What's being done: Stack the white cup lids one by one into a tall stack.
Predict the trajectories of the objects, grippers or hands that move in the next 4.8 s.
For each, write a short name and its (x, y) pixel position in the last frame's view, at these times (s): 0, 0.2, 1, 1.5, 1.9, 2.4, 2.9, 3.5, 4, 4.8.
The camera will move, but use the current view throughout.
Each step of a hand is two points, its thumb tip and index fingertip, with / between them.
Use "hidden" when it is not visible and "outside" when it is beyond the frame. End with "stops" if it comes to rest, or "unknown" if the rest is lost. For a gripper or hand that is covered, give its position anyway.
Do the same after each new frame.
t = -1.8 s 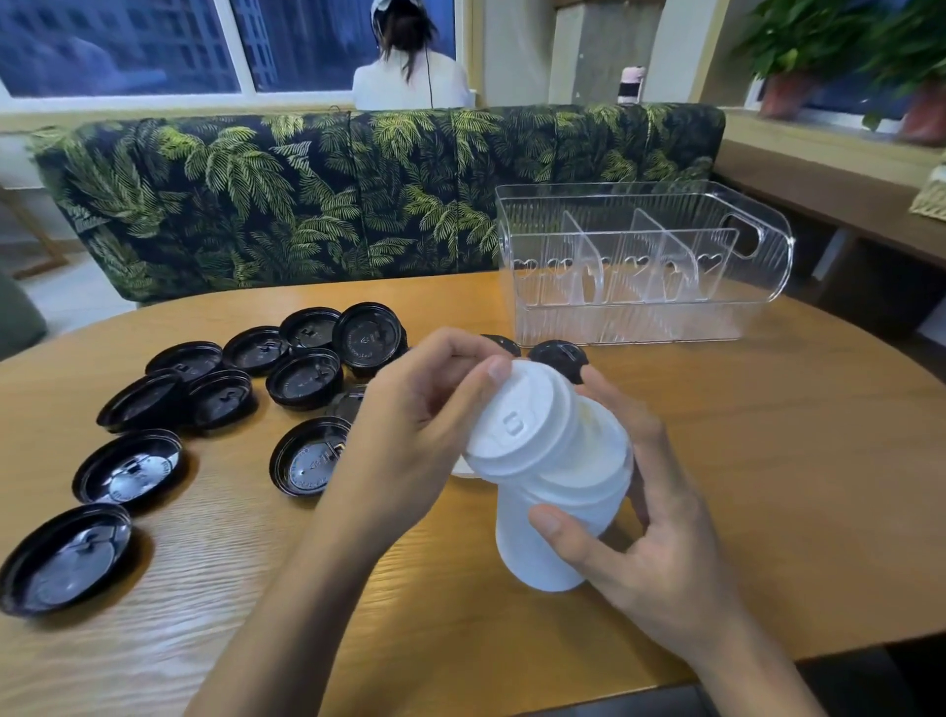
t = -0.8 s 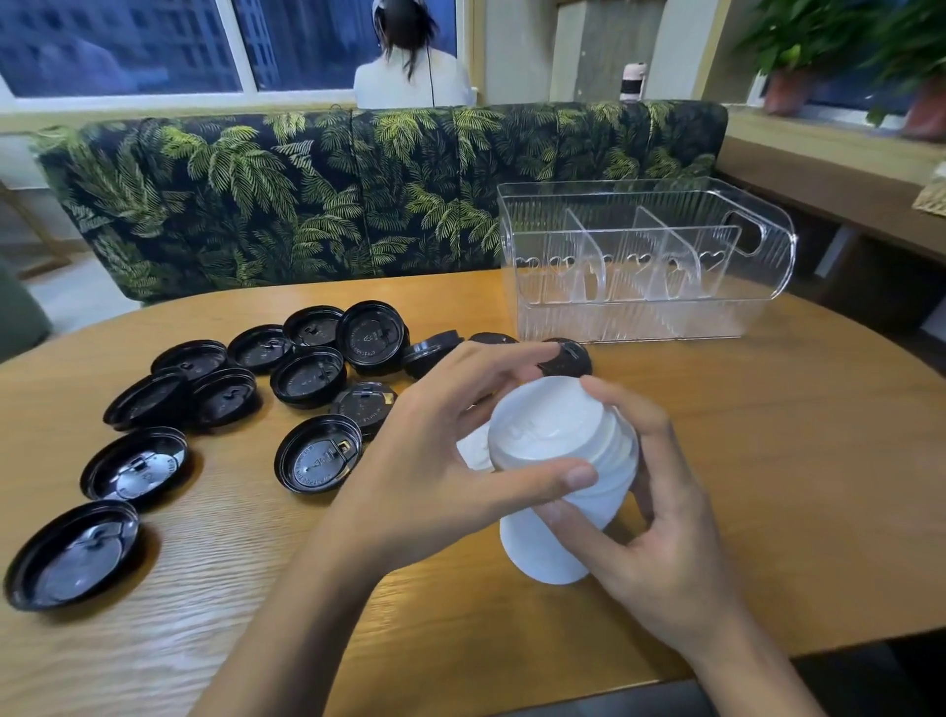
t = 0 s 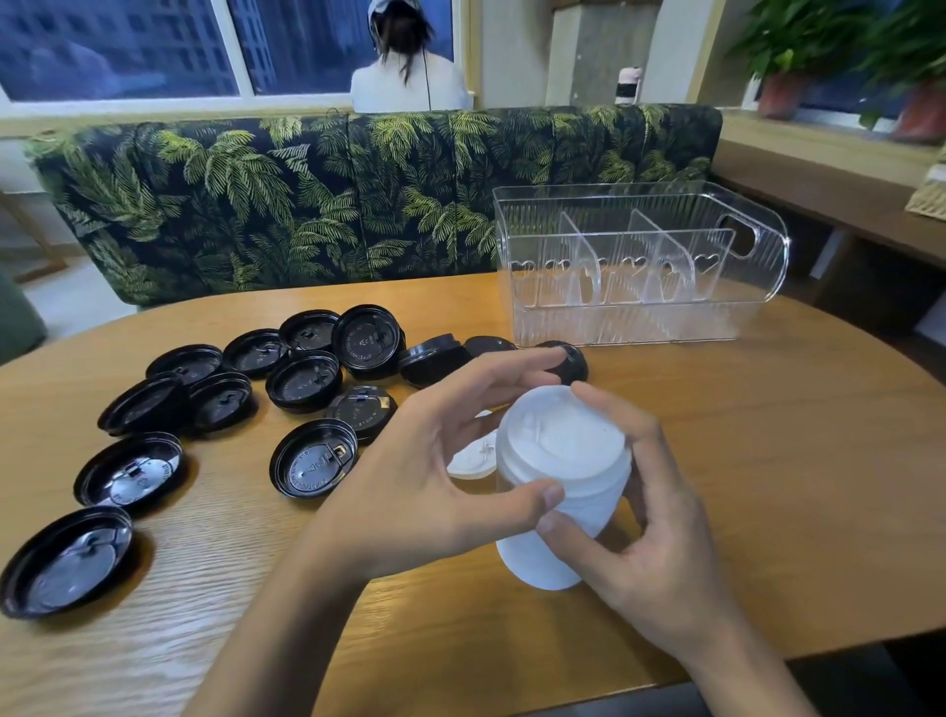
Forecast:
stack of white cup lids: (559, 506) (559, 506) (559, 506) (559, 506) (559, 506) (559, 506) (559, 506) (559, 506) (573, 488) (623, 481)
white cup lid: (471, 449) (471, 449) (470, 443) (455, 417) (469, 371) (556, 405) (579, 413) (579, 420) (579, 429) (639, 416)
left hand: (547, 480)/(549, 360) (564, 482)/(549, 365) (467, 480)/(483, 466) (455, 449)/(468, 402) (430, 381)/(430, 322) (537, 411)/(528, 376) (579, 438)/(553, 365) (597, 451)/(567, 373) (595, 459)/(565, 380) (506, 536)/(505, 486)
right hand: (540, 508)/(579, 390) (539, 503)/(574, 399) (547, 497)/(591, 402) (550, 500)/(591, 405) (555, 487)/(591, 400) (551, 493)/(612, 361) (559, 493)/(630, 356) (555, 495)/(599, 390) (550, 490)/(598, 398) (584, 496)/(659, 383)

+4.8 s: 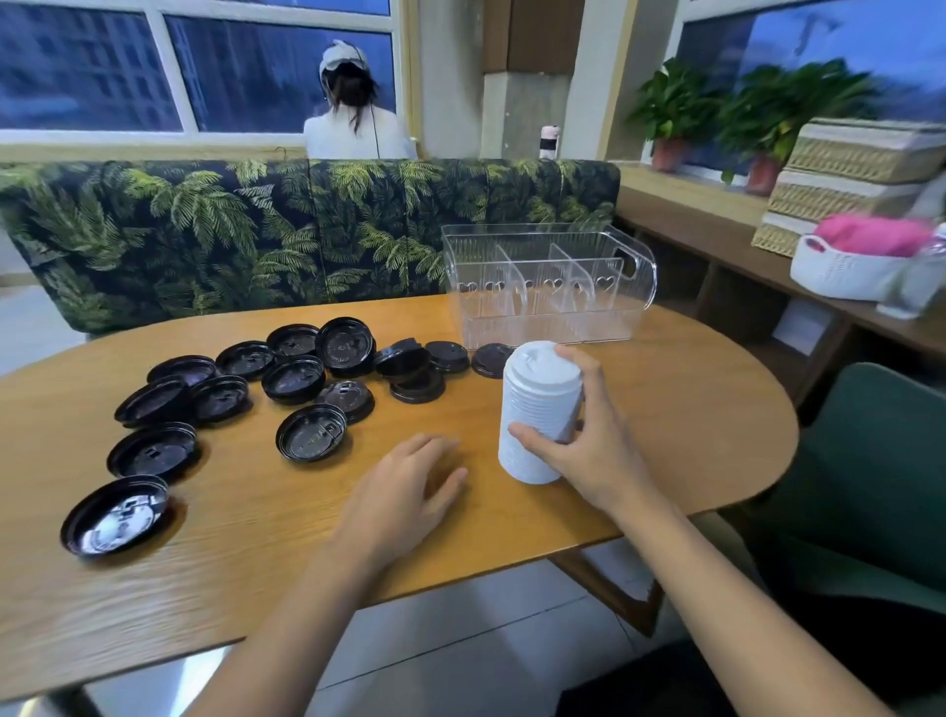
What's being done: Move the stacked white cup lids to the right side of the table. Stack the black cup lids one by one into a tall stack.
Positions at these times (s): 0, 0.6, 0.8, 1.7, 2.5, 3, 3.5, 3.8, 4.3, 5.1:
stack of white cup lids: (538, 414) (601, 362) (607, 351) (606, 341) stops
white cup lid: (542, 367) (610, 318) (616, 308) stops
black cup lid: (492, 359) (492, 359) (492, 359) (492, 359) (492, 359) (492, 359) (450, 418) (385, 455) (375, 459) (375, 459)
black cup lid: (312, 433) (312, 433) (312, 433) (312, 433) (312, 433) (312, 433) (312, 433) (321, 432) (322, 429) (345, 445)
left hand: (464, 469)/(462, 440) (464, 469)/(464, 443) (465, 468)/(464, 443) (471, 467)/(465, 423) (463, 467)/(457, 432) (448, 451)/(444, 427) (411, 440)/(414, 428) (345, 435)/(339, 419) (324, 447)/(329, 399) (338, 446)/(333, 403)
right hand: (515, 428)/(557, 351) (580, 369)/(623, 310) (586, 357)/(626, 302) (585, 346)/(629, 292) (528, 434)/(551, 381) (474, 384)/(493, 348) (440, 444)/(450, 423) (376, 485)/(387, 450) (372, 489)/(381, 427) (375, 493)/(388, 418)

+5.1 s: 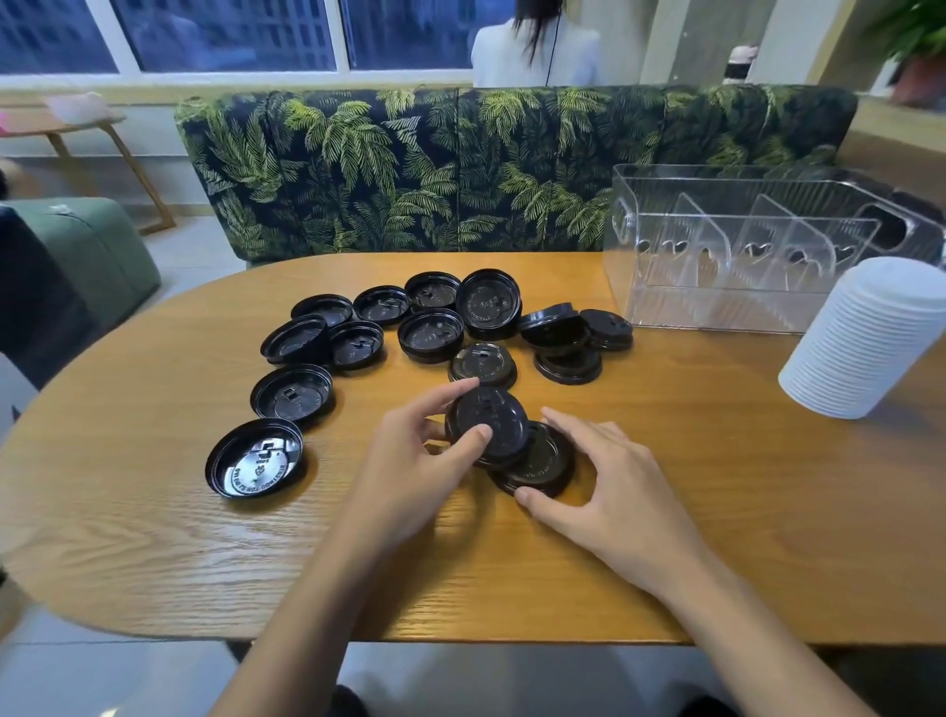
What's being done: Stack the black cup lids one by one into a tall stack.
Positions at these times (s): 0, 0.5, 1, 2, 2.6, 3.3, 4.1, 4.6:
black cup lid: (488, 426) (515, 442) (524, 452) (537, 454) (537, 454) hidden hidden hidden
black cup lid: (482, 367) (482, 367) (482, 367) (482, 367) (484, 386) (535, 434) (546, 442) (546, 442)
left hand: (483, 428)/(482, 374) (544, 451)/(508, 390) (555, 483)/(522, 400) (483, 428)/(478, 384) (502, 407)/(476, 375) (544, 446)/(518, 395) (534, 411)/(515, 405) (425, 357)/(434, 333)
right hand: (522, 495)/(543, 402) (520, 497)/(543, 400) (516, 498)/(543, 397) (521, 493)/(535, 405) (526, 485)/(544, 400) (514, 486)/(554, 392) (517, 477)/(549, 391) (518, 474)/(549, 389)

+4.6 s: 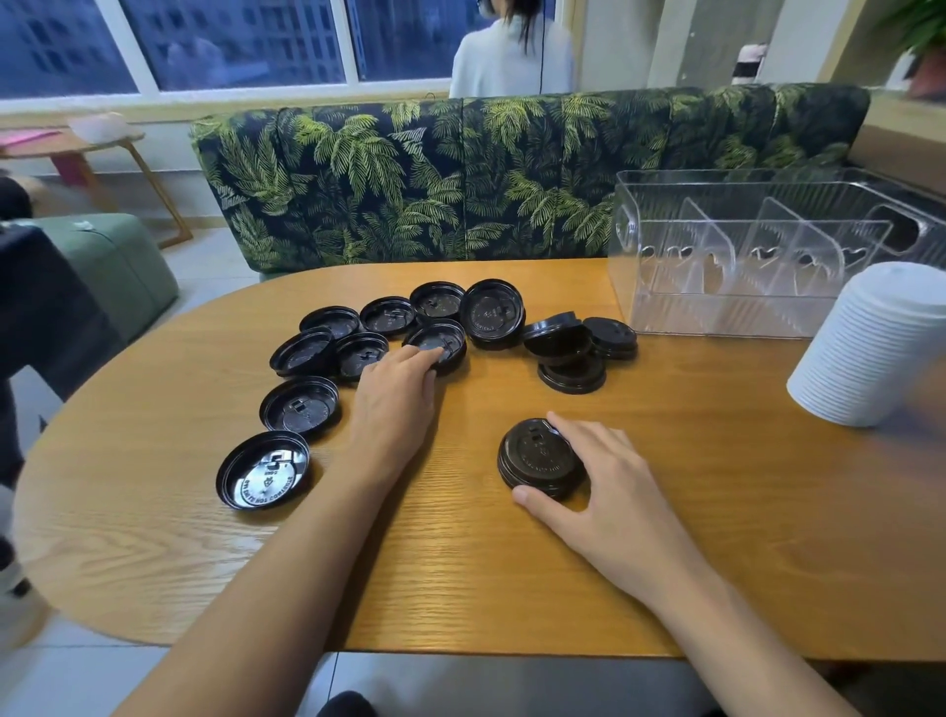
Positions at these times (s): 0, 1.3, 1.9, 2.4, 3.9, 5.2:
black cup lid: (436, 347) (503, 412) (547, 447) (547, 450) (551, 456) hidden
black cup lid: hidden (454, 423) (454, 423) (454, 423) (466, 408) (523, 455)
left hand: (428, 369)/(437, 345) (476, 402)/(461, 355) (550, 454)/(524, 409) (553, 453)/(530, 408) (476, 436)/(486, 412) (505, 422)/(510, 413)
right hand: (519, 486)/(550, 401) (524, 487)/(562, 388) (522, 491)/(567, 394) (528, 473)/(572, 383) (523, 478)/(573, 390) (519, 511)/(533, 399)

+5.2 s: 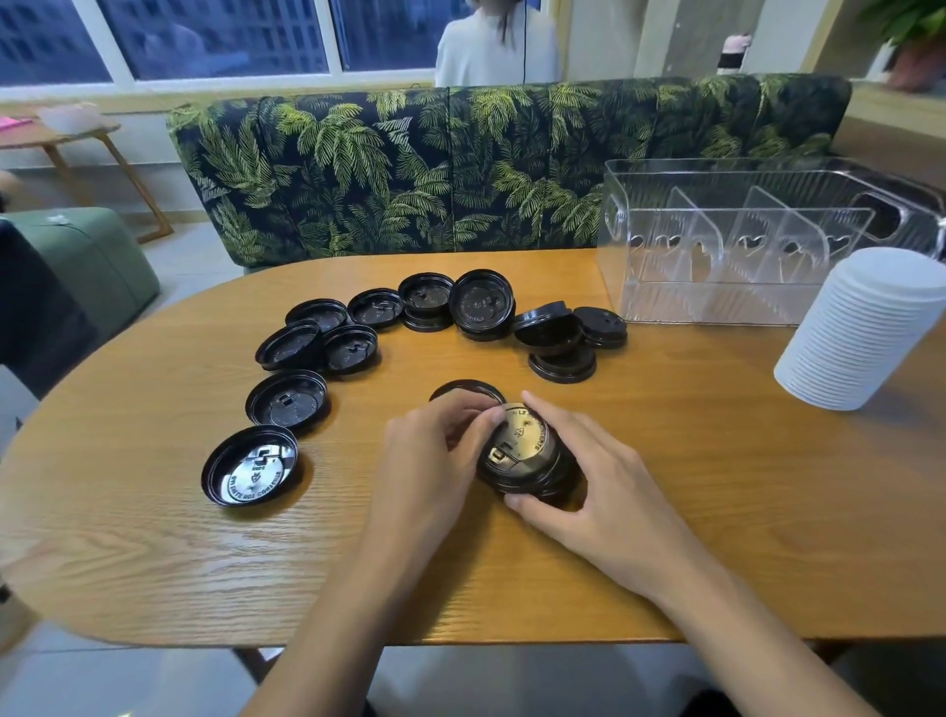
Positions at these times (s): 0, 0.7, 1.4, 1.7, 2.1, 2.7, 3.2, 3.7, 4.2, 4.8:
black cup lid: (516, 444) (525, 451) (525, 460) (532, 458) (532, 458) (532, 458) hidden hidden hidden hidden
black cup lid: (467, 398) (467, 398) (467, 398) (467, 398) (464, 402) (465, 412) (514, 452) (521, 462) (516, 461) (458, 451)
left hand: (496, 411)/(502, 403) (520, 486)/(525, 377) (529, 494)/(524, 393) (478, 427)/(478, 386) (458, 426)/(467, 409) (432, 380)/(453, 351) (504, 410)/(513, 418) (538, 490)/(511, 378) (538, 493)/(508, 384) (345, 467)/(309, 411)
right hand: (512, 500)/(525, 388) (512, 503)/(533, 391) (505, 509)/(535, 389) (508, 495)/(541, 389) (506, 497)/(539, 391) (512, 500)/(542, 378) (501, 516)/(518, 394) (501, 518)/(520, 397) (495, 512)/(520, 394) (403, 505)/(418, 400)

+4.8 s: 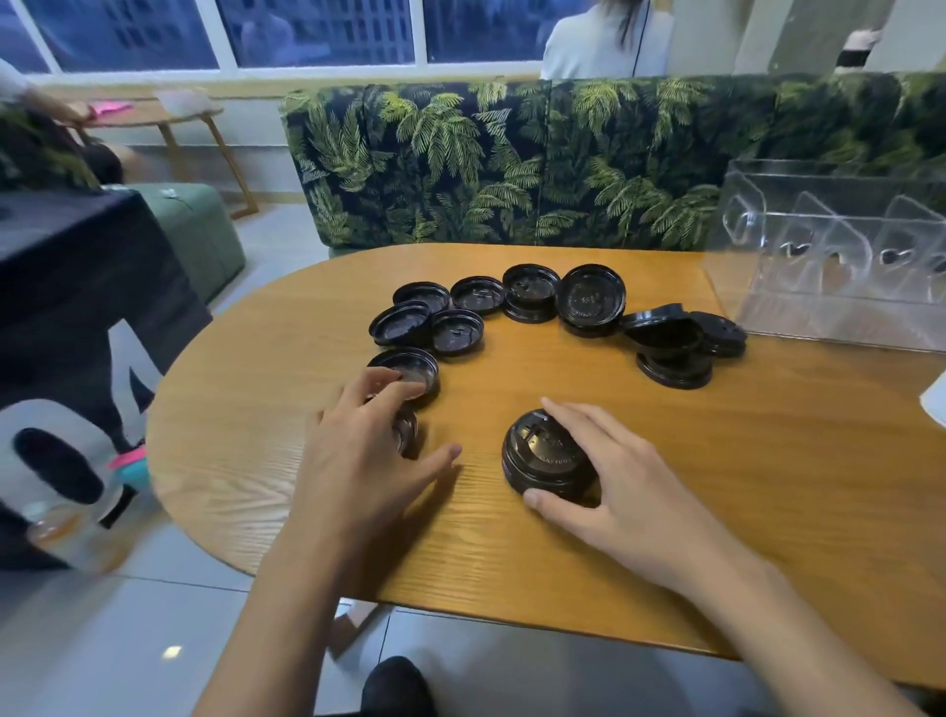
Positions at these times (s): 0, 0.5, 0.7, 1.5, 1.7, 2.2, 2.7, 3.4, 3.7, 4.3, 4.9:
black cup lid: (393, 433) (390, 419) (395, 390) (484, 416) (494, 421) (495, 426) (501, 427) (500, 395) (507, 392) hidden hidden
black cup lid: (404, 374) (404, 374) (404, 374) (404, 374) (404, 374) (404, 374) (402, 372) (437, 368) (444, 352) (493, 381) (495, 394)
left hand: (469, 446)/(431, 388) (412, 418)/(417, 397) (409, 397)/(402, 360) (521, 415)/(482, 363) (508, 448)/(490, 372) (520, 456)/(492, 385) (442, 398)/(438, 366) (437, 381)/(443, 343) (423, 367)/(407, 312) (487, 397)/(463, 362) (520, 410)/(462, 384)
right hand: (527, 490)/(542, 389) (487, 477)/(498, 381) (477, 476)/(492, 383) (479, 471)/(505, 369) (480, 466)/(512, 361) (475, 468)/(517, 358) (476, 464)/(515, 360) (478, 432)/(496, 364) (484, 428)/(505, 343) (479, 429)/(501, 347) (485, 436)/(503, 339)

